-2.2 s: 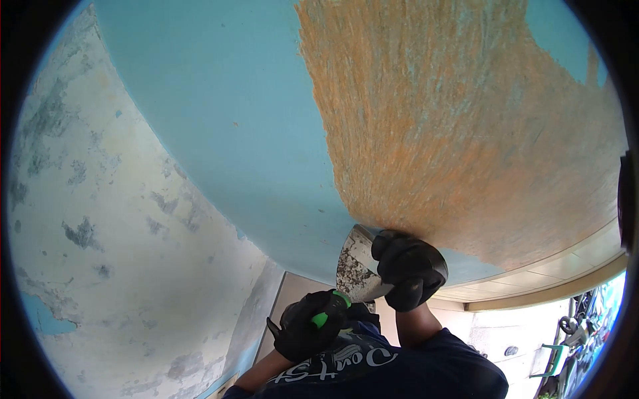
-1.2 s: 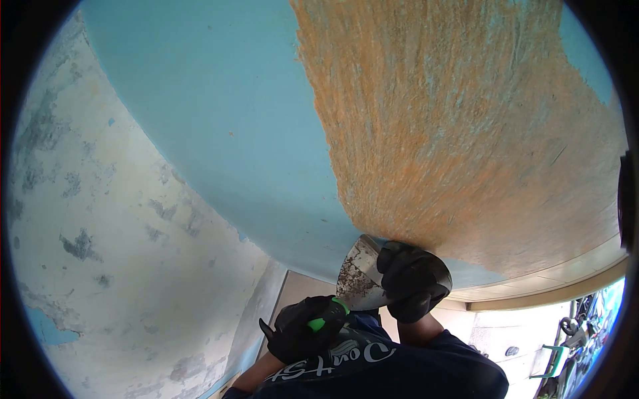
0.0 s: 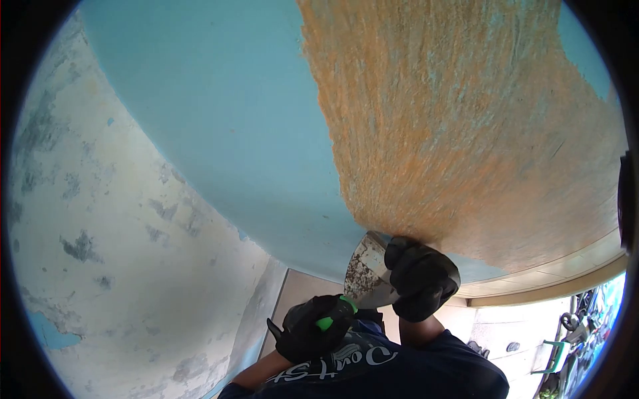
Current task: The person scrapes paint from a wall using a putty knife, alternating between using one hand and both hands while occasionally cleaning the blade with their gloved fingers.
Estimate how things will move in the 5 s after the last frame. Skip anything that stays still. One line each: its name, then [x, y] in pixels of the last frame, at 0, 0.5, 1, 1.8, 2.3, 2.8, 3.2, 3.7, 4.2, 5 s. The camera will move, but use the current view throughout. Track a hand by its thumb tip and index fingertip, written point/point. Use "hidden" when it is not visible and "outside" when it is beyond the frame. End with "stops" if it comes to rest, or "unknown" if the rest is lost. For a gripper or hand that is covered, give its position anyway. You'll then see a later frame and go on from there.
left hand: [348, 321]/[335, 302] [349, 314]/[336, 296] [352, 320]/[342, 305] [350, 317]/[341, 303] [352, 320]/[345, 308] [352, 318]/[342, 307] [357, 319]/[349, 306] [355, 322]/[345, 307] [351, 317]/[340, 301] [346, 320]/[337, 298]
right hand: [436, 298]/[407, 289] [406, 280]/[387, 278] [430, 293]/[400, 288] [422, 290]/[396, 286] [424, 285]/[400, 288] [420, 279]/[396, 284] [420, 275]/[402, 285] [422, 272]/[402, 282] [416, 271]/[401, 283] [432, 283]/[406, 282]

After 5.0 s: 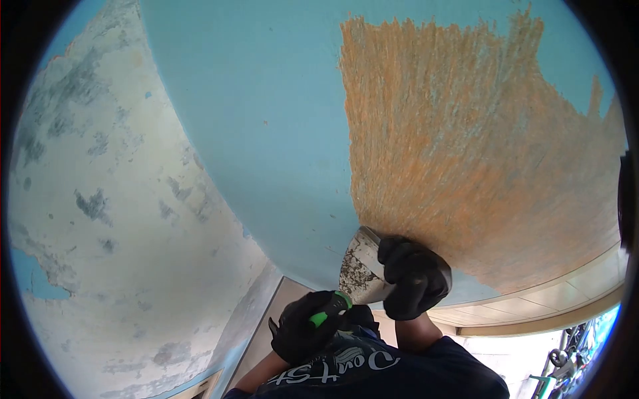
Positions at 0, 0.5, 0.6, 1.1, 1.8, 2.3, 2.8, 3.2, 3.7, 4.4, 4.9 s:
putty knife with green and black handle: [352, 284] [355, 287] [354, 286] [342, 278] [327, 272] [327, 267] [329, 272] [326, 266] [323, 262] [327, 276] [337, 282]
left hand: [338, 320]/[332, 297] [338, 321]/[331, 302] [338, 320]/[331, 300] [326, 313]/[319, 292] [310, 302]/[303, 280] [306, 295]/[301, 273] [308, 302]/[302, 280] [304, 297]/[300, 280] [306, 293]/[301, 274] [308, 298]/[305, 284] [320, 308]/[320, 298]
right hand: [425, 278]/[400, 280] [420, 278]/[399, 283] [416, 276]/[396, 279] [408, 276]/[388, 274] [382, 272]/[379, 276] [380, 277]/[385, 290] [378, 275]/[384, 285] [387, 269]/[381, 280] [390, 266]/[381, 276] [404, 278]/[383, 280] [406, 273]/[384, 283]

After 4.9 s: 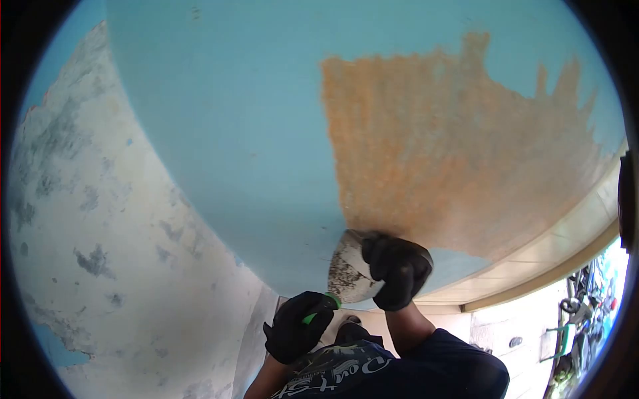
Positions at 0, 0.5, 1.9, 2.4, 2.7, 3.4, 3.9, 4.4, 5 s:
putty knife with green and black handle: [343, 285] [419, 316] [503, 351] [494, 344] [496, 351] [465, 337] [392, 326] [343, 285] [337, 280]
left hand: [332, 313]/[329, 305] [406, 349]/[404, 336] [490, 370]/[485, 368] [474, 368]/[474, 361] [480, 373]/[479, 368] [441, 365]/[443, 352] [374, 359]/[364, 327] [325, 320]/[318, 293] [317, 318]/[315, 290]
right hand: [406, 260]/[387, 275] [454, 302]/[455, 265] [508, 350]/[500, 337] [498, 348]/[491, 334] [499, 353]/[493, 340] [483, 335]/[477, 321] [472, 302]/[441, 308] [429, 259]/[396, 276] [404, 261]/[385, 281]

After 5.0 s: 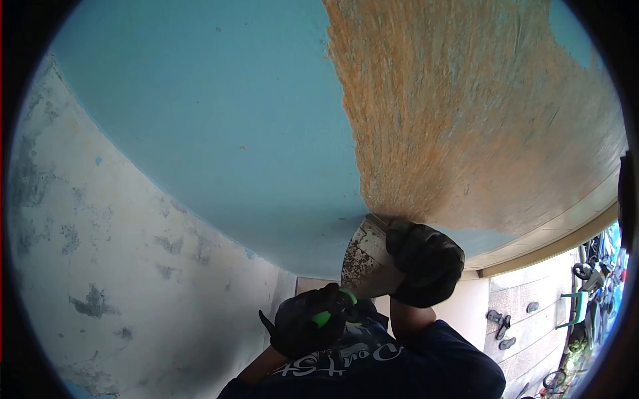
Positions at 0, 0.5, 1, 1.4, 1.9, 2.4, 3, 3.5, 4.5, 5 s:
putty knife with green and black handle: [358, 278] [357, 277] [359, 275] [365, 270] [368, 280] [368, 271] [356, 267] [350, 263] [355, 274] [360, 276]
left hand: [339, 315]/[335, 288] [340, 317]/[333, 288] [341, 314]/[338, 283] [348, 306]/[343, 283] [352, 317]/[345, 291] [353, 308]/[346, 282] [340, 305]/[333, 276] [334, 302]/[328, 274] [335, 312]/[329, 283] [338, 312]/[335, 286]
right hand: [439, 259]/[414, 279] [460, 260]/[417, 280] [465, 262]/[418, 272] [475, 252]/[431, 264] [467, 265]/[427, 272] [463, 245]/[424, 265] [450, 264]/[421, 269] [458, 243]/[421, 266] [457, 258]/[416, 275] [462, 264]/[420, 276]

